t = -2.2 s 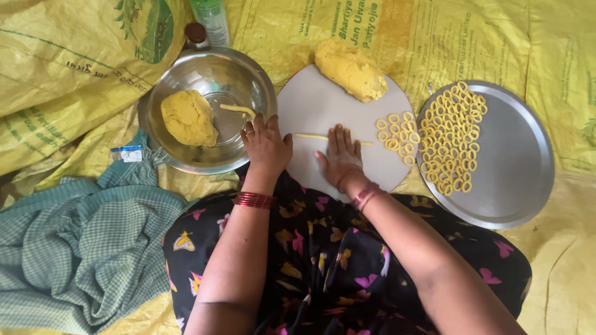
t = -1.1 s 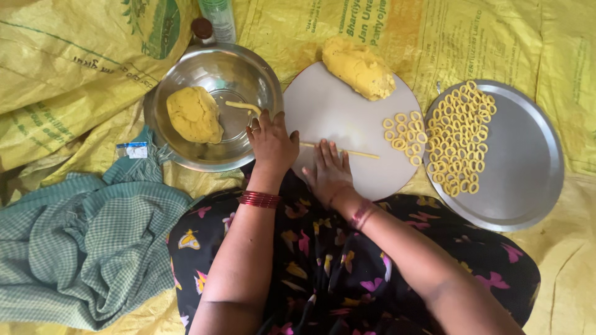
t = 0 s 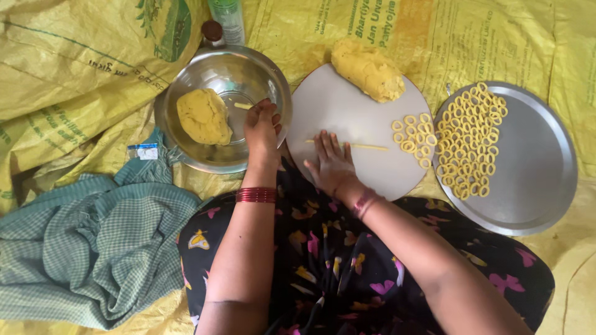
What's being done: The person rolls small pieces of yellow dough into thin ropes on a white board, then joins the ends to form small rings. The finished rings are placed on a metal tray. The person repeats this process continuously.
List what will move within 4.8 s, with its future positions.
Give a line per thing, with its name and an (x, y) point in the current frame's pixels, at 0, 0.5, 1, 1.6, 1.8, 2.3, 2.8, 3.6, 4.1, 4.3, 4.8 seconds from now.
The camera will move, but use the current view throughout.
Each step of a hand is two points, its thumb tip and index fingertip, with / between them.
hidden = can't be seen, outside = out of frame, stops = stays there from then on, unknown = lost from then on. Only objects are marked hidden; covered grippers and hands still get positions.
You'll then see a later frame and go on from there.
left hand: (269, 108)/(270, 102) (270, 108)/(267, 104) (272, 111)/(270, 106) (275, 114)/(271, 108) (276, 113)/(271, 108) (276, 114)/(271, 107) (277, 114)/(273, 110) (276, 124)/(273, 116) (276, 128)/(276, 118) stops
right hand: (307, 162)/(318, 135) (297, 145)/(311, 120) (333, 189)/(345, 161) (330, 166)/(340, 138) (332, 191)/(342, 161) (338, 156)/(352, 134) (349, 182)/(361, 158) (358, 158)/(375, 133) (349, 183)/(365, 158) (353, 167)/(371, 143) (348, 190)/(361, 163)

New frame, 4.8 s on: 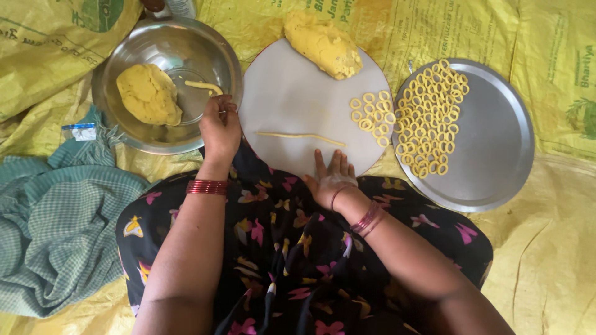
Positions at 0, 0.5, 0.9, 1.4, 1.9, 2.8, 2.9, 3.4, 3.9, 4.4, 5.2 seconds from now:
thin yellow dough rope: (301, 136) (302, 138) (305, 124) (300, 137) (302, 140) (301, 134) (301, 129) (304, 140) (303, 141) (305, 135) (301, 138)
left hand: (229, 111)/(229, 99) (232, 109)/(232, 97) (233, 109)/(234, 98) (236, 110)/(236, 98) (238, 107)/(238, 98) (235, 104)/(236, 93) (236, 103)/(236, 92) (239, 100)/(238, 87) (240, 100)/(240, 88) (239, 98)/(238, 86) (241, 94)/(240, 86)
right hand: (304, 176)/(319, 148) (302, 175)/(319, 146) (311, 151)/(327, 121) (303, 161)/(320, 133) (299, 175)/(314, 144) (291, 157)/(304, 127) (293, 150)/(304, 120) (287, 165)/(297, 137) (285, 172)/(294, 144) (281, 158)/(292, 131) (269, 164)/(279, 135)

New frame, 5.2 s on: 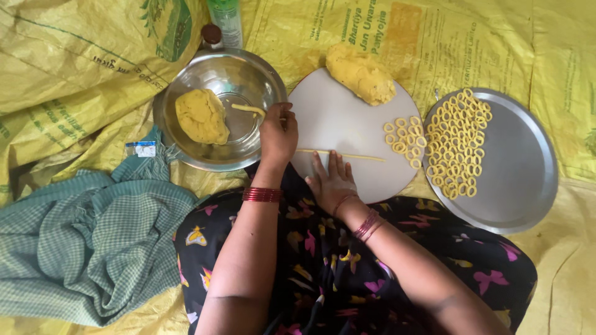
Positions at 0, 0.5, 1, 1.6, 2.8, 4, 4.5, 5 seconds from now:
left hand: (290, 114)/(289, 106) (291, 113)/(290, 104) (290, 112)/(289, 104) (289, 113)/(289, 105) (290, 115)/(290, 107) (296, 124)/(296, 116) (339, 145)/(342, 140) (346, 156)/(346, 154)
right hand: (309, 178)/(317, 152) (305, 171)/(312, 146) (296, 159)/(302, 133) (294, 160)/(298, 137) (290, 183)/(292, 158) (368, 184)/(373, 168) (382, 156)/(383, 146) (374, 155)/(372, 143)

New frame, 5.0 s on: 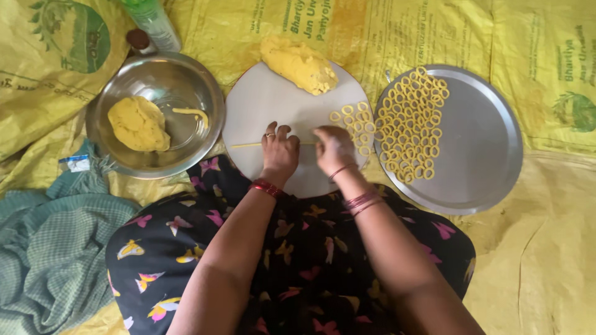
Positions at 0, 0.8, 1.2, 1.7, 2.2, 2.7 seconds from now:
thin yellow dough rope: (279, 143) (272, 144) (311, 171) stops
left hand: (296, 147)/(296, 145) (293, 144)/(294, 140) (297, 147)/(305, 142) (310, 156)/(310, 150) (304, 150)/(307, 148) (303, 154)/(307, 152)
right hand: (321, 142)/(316, 131) (313, 147)/(313, 143) (326, 133)/(325, 132) (330, 134)/(329, 132) (319, 140)/(317, 132) (312, 148)/(308, 143)

